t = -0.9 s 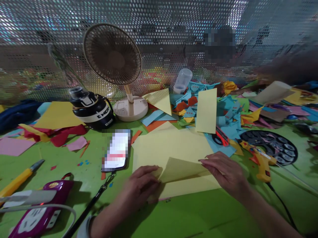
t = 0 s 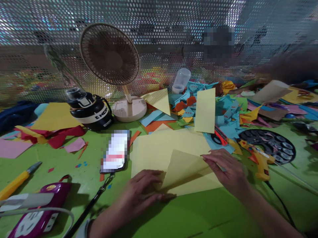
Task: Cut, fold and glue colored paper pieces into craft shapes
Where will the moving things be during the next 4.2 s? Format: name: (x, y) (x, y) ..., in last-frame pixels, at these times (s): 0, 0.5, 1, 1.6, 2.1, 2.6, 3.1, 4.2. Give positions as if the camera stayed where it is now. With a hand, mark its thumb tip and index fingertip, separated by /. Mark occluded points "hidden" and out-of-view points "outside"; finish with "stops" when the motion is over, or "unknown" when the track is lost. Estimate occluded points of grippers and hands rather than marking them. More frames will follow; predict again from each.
pale yellow paper sheet: (185, 169) (184, 164) (184, 164) (183, 179) (181, 173) (177, 176) (179, 186) (174, 165)
left hand: (160, 192)/(162, 185) (155, 180)/(156, 185) (156, 182)/(156, 187) (163, 197)/(169, 191) (151, 183)/(158, 183) (146, 182)/(146, 184) (150, 187)/(151, 183) (153, 177)/(150, 190)
right hand: (208, 160)/(201, 158) (208, 157)/(202, 156) (208, 157)/(202, 156) (206, 170)/(199, 168) (208, 170)/(202, 167) (201, 181)/(199, 175) (205, 197)/(191, 182) (200, 161)/(211, 172)

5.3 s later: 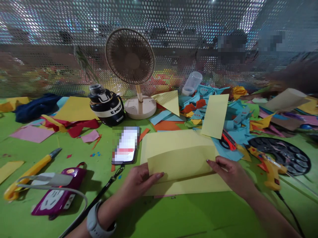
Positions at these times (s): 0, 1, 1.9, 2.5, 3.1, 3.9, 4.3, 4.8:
left hand: (162, 174)/(160, 182) (171, 174)/(172, 151) (158, 167)/(156, 155) (154, 169)/(158, 163) (153, 169)/(160, 162) (151, 167)/(158, 161) stops
right hand: (208, 161)/(220, 173) (206, 153)/(211, 162) (205, 159)/(209, 165) (201, 156)/(207, 163) (201, 156)/(205, 159) (198, 153)/(202, 159) (196, 154)/(202, 160) (196, 154)/(204, 162)

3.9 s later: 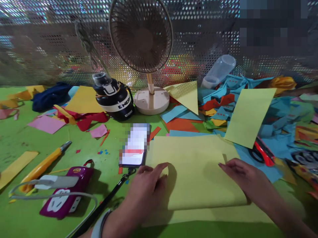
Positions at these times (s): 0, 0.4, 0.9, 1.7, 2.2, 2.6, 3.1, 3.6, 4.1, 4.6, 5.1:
pale yellow paper sheet: (199, 180) (199, 180) (198, 179) (194, 179) (193, 181) (191, 180) (191, 179) (194, 181) (197, 179) stops
right hand: (220, 166)/(223, 172) (218, 166)/(224, 174) (219, 168)/(227, 177) (219, 167)/(227, 177) stops

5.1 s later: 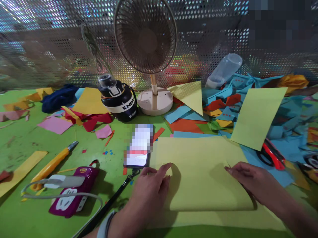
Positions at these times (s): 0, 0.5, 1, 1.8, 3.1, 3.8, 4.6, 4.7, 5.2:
pale yellow paper sheet: (202, 181) (201, 181) (198, 179) (198, 177) (194, 180) (194, 183) (203, 189) (202, 187) (203, 186)
left hand: (165, 178)/(171, 167) (165, 177)/(172, 167) (166, 175)/(171, 169) (206, 201)/(179, 165) (161, 207)/(153, 167) (159, 205)/(154, 167) (207, 215)/(191, 226) (212, 216)/(197, 232) (202, 220)/(179, 237)
right hand: (226, 169)/(231, 179) (225, 168)/(231, 178) (226, 169)/(228, 168) (197, 180)/(217, 163) (238, 202)/(249, 171) (192, 222)/(211, 230) (216, 229)/(231, 220) (213, 228)/(228, 218) (214, 227)/(227, 217)

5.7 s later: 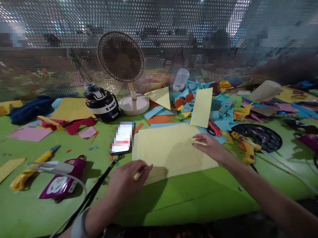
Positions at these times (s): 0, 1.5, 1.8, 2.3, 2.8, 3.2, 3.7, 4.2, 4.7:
pale yellow paper sheet: (170, 156) (164, 139) stops
red and black utility knife: (214, 128) (221, 125) (228, 146) (207, 157) (207, 159) (204, 153) (203, 155) (201, 157) (196, 156)
left hand: (152, 169)/(147, 170) (173, 168)/(169, 146) (175, 170)/(171, 147) (175, 170)/(172, 147) (174, 170)/(171, 147) (175, 170)/(171, 147) (175, 170)/(172, 147) stops
right hand: (192, 145)/(193, 140) (224, 129)/(224, 127) (228, 150)/(227, 145) (211, 162)/(207, 153) (209, 165)/(204, 154) (206, 158)/(202, 149) (203, 159)/(199, 149) (203, 161)/(197, 152) (199, 159)/(194, 151)

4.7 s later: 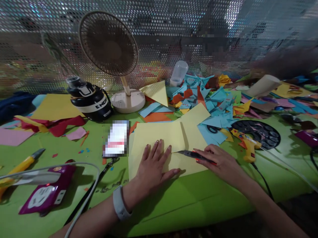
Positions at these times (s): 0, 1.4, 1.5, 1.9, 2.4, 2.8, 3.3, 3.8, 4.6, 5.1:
red and black utility knife: (197, 157) (196, 154) (194, 155) (190, 156) (188, 157) (186, 156) (181, 156) (179, 158) (172, 158) (170, 159)
left hand: (177, 171)/(171, 147) (177, 178)/(171, 148) (177, 178)/(170, 148) (177, 178)/(170, 148) (170, 177)/(162, 146) (167, 179)/(159, 148) (168, 179)/(160, 147) (163, 177)/(155, 146) (162, 178)/(153, 146) (154, 158)/(153, 150)
right hand: (200, 160)/(194, 150) (196, 157)/(191, 149) (197, 159)/(191, 150) (193, 160)/(187, 151) (193, 160)/(188, 151) (187, 159)/(184, 151) (182, 161)/(181, 154) (183, 163)/(182, 158) (174, 163)/(173, 157) (172, 165)/(171, 158)

